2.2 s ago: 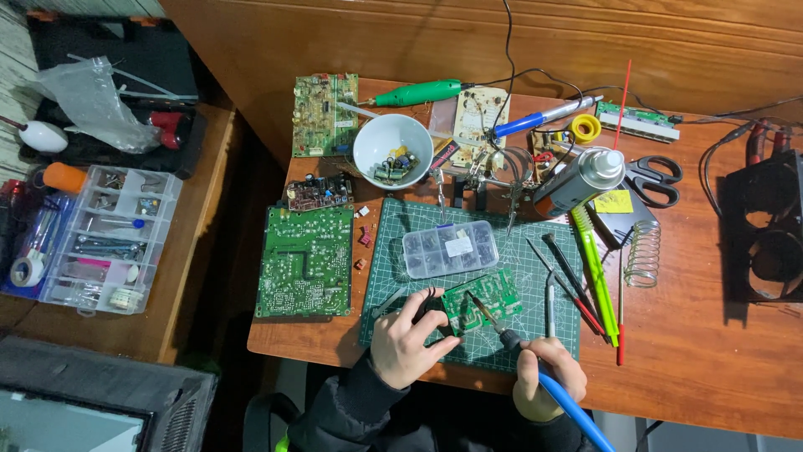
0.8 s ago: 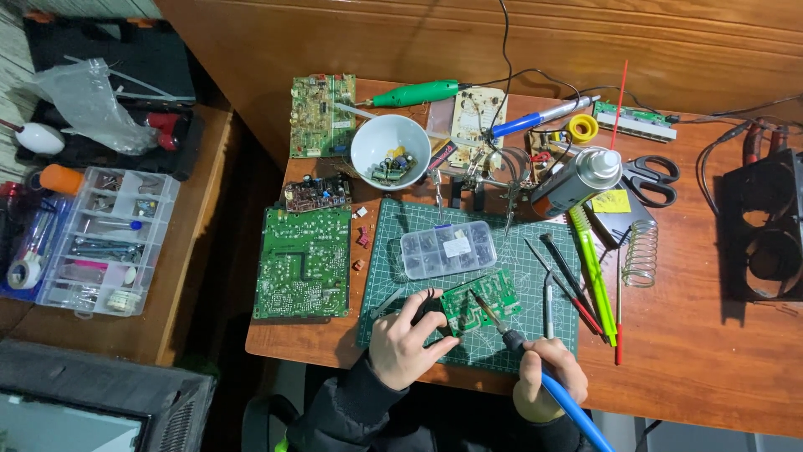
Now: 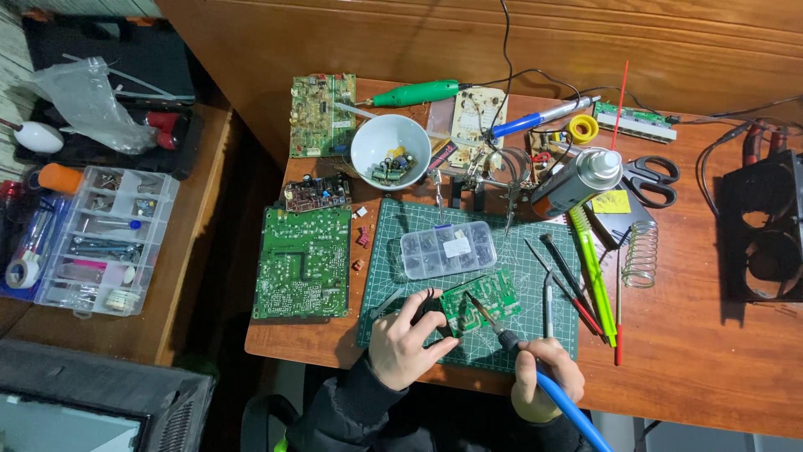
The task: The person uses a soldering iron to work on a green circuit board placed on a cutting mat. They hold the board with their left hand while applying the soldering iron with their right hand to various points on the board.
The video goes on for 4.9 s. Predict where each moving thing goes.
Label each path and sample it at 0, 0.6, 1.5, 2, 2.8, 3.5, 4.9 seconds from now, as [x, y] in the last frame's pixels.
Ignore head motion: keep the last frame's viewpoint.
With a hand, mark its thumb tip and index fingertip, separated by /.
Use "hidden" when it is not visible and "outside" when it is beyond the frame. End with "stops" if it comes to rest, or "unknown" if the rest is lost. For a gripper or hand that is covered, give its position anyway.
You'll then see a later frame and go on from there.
small green circuit board: [481, 301] [480, 301] [480, 299] [481, 301] [481, 301] [480, 301] [471, 287]
soldering iron with blue handle and dark collar: [537, 373] [539, 372] [538, 372] [540, 373] [540, 372] [540, 374] [569, 405]
left hand: [456, 332]/[436, 327] [456, 332]/[436, 327] [455, 332]/[436, 325] [454, 331]/[437, 327] [456, 333]/[436, 327] [454, 331]/[435, 326] [450, 314]/[430, 300]
right hand: [527, 353]/[525, 350] [529, 353]/[527, 349] [527, 349]/[524, 349] [528, 354]/[527, 349] [528, 351]/[526, 350] [530, 355]/[530, 353] [565, 386]/[557, 375]

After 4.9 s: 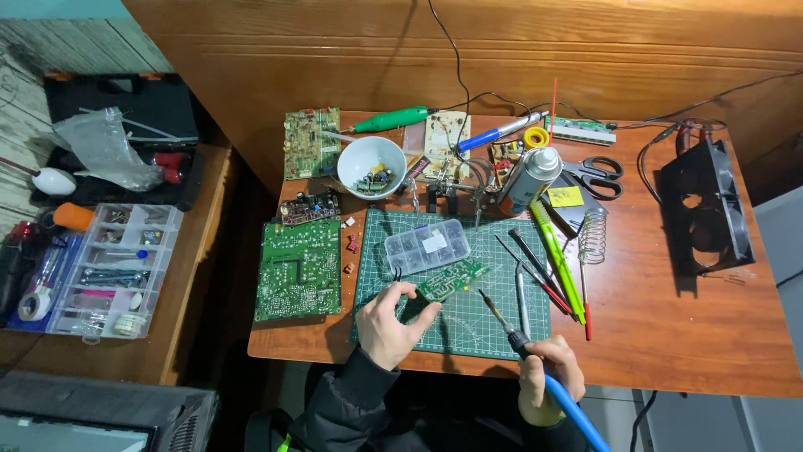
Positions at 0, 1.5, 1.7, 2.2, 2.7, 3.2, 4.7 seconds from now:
small green circuit board: [450, 280] [461, 298] [461, 300] [461, 300] [460, 300] [460, 301] [453, 293]
soldering iron with blue handle and dark collar: [542, 373] [543, 349] [541, 350] [540, 349] [530, 335] [538, 350] [521, 358]
left hand: [433, 306]/[415, 296] [442, 311]/[429, 291] [442, 310]/[432, 277] [442, 312]/[431, 275] [440, 315]/[427, 275] [437, 313]/[426, 275] [430, 310]/[420, 274]
right hand: [537, 355]/[531, 349] [540, 337]/[534, 329] [540, 337]/[532, 331] [537, 334]/[532, 329] [511, 320]/[523, 310] [525, 335]/[528, 328] [507, 337]/[510, 344]

